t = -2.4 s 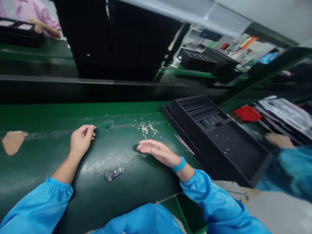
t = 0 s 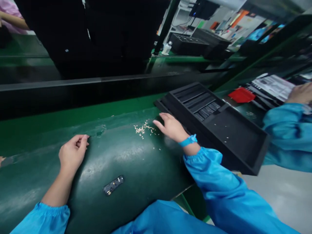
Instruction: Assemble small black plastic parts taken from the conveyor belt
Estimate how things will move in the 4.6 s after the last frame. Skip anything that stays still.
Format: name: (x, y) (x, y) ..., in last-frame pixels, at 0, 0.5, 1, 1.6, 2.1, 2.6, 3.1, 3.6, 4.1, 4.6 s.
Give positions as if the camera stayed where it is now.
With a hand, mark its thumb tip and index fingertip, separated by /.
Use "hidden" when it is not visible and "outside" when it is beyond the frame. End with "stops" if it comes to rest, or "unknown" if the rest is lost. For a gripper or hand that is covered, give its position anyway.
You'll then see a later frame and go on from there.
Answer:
right hand: (150, 126)/(154, 118) (152, 126)/(156, 123) (148, 124)/(145, 121) (160, 139)/(157, 134) (164, 158)/(156, 153) (155, 161)/(151, 147) (142, 155)/(136, 146) (112, 149)/(111, 152) (109, 149)/(110, 152) (103, 146)/(104, 147)

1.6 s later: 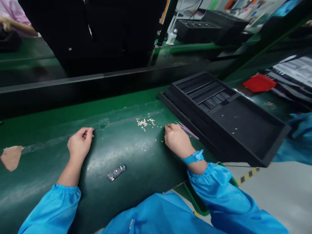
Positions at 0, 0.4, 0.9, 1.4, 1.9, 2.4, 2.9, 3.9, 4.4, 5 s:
small black plastic part: hidden hidden hidden hidden hidden hidden (44, 119) (112, 128) stops
left hand: (90, 130)/(91, 132) (91, 129)/(91, 131) (90, 128)/(91, 131) (91, 129)/(83, 120) (45, 123)/(40, 117) (35, 130)/(28, 128) (55, 118)/(54, 117) (113, 126)/(115, 125) stops
right hand: (161, 130)/(158, 126) (165, 148)/(157, 144) (155, 151)/(151, 138) (142, 145)/(137, 137) (114, 139)/(113, 142) (111, 139)/(112, 142) (105, 137)/(107, 138) (107, 125)/(105, 122) (110, 125)/(105, 123) (112, 126)/(106, 123)

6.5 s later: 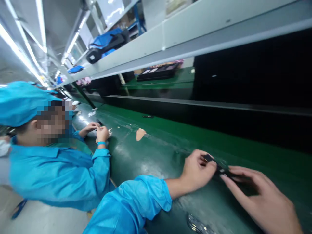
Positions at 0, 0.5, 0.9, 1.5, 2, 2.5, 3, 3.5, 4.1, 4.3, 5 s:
small black plastic part: (217, 167) (217, 200) (204, 222) (206, 233) (201, 218) stops
small black plastic part: hidden hidden hidden hidden hidden hidden hidden (194, 127) (249, 185) (256, 189) (243, 180)
left hand: (217, 164)/(212, 159) (194, 184)/(188, 172) outside/(197, 199) (199, 232)/(196, 222) (180, 148)/(181, 148) (159, 117)/(159, 116) (165, 116)/(169, 114) (201, 128)/(202, 127) (244, 187)/(250, 177) (245, 188)/(248, 185) (259, 186)/(241, 181)
right hand: (226, 176)/(231, 172) (216, 207)/(215, 202) outside unknown

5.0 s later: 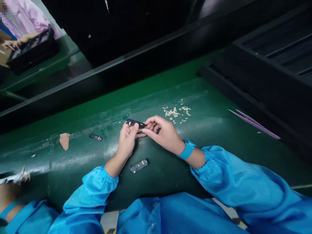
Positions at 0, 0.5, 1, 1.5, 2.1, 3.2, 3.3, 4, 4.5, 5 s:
small black plastic part: (136, 124) (145, 130) (143, 130) (143, 129) (144, 129) (143, 128) (143, 127) (137, 124) (142, 138) (136, 170)
left hand: (140, 123)/(137, 124) (150, 132)/(148, 123) (147, 127)/(146, 132) (147, 129)/(146, 133) (146, 131)/(146, 135) (148, 129)/(147, 131) (148, 130)/(147, 132) (140, 123)/(141, 120) (123, 136)/(130, 130) (99, 137)/(102, 133)
right hand: (144, 128)/(145, 125) (148, 125)/(143, 119) (141, 126)/(137, 121) (142, 126)/(136, 123) (145, 128)/(138, 124) (142, 126)/(141, 123) (142, 126)/(141, 123) (143, 129)/(141, 121) (143, 141)/(142, 140) (141, 170)/(141, 172)

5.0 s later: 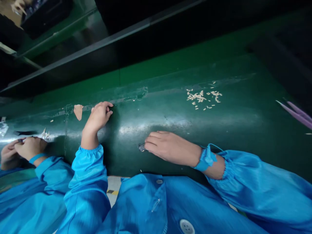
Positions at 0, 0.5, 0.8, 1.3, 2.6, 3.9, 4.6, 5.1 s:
small black plastic part: (143, 146) (149, 144) (146, 146) (146, 149) (148, 142) stops
small black plastic part: (109, 109) (112, 116) (118, 114) (124, 115) (157, 104) (162, 108) stops
left hand: (110, 112)/(113, 108) (114, 118)/(110, 113) (117, 117)/(117, 114) (123, 119)/(122, 114) (161, 105)/(159, 94) (164, 110)/(166, 113) (162, 110)/(165, 108) (162, 111)/(163, 112)
right hand: (149, 148)/(148, 149) (146, 149)/(147, 141) (150, 150)/(148, 146) (149, 150)/(155, 152) (163, 107)/(164, 103) (163, 104)/(156, 100) stops

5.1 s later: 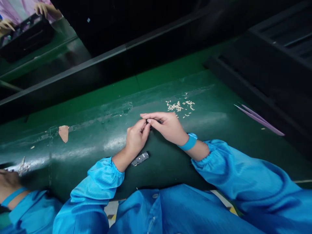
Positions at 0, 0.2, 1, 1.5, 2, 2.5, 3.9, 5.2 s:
small black plastic part: (148, 122) (148, 122) (147, 122) (148, 121) (147, 117) (146, 119) (150, 121) (138, 158)
left hand: (149, 124)/(150, 126) (148, 124)/(151, 125) (149, 123)/(149, 127) (148, 124)/(151, 124) (149, 123)/(149, 115) (150, 122)/(149, 116) (154, 123)/(154, 122) (138, 171)/(125, 147)
right hand: (149, 120)/(141, 117) (149, 120)/(142, 118) (148, 119)/(141, 116) (150, 120)/(143, 117) (148, 119)/(148, 120) (153, 115)/(153, 117) (149, 121)/(143, 117) (147, 159)/(146, 160)

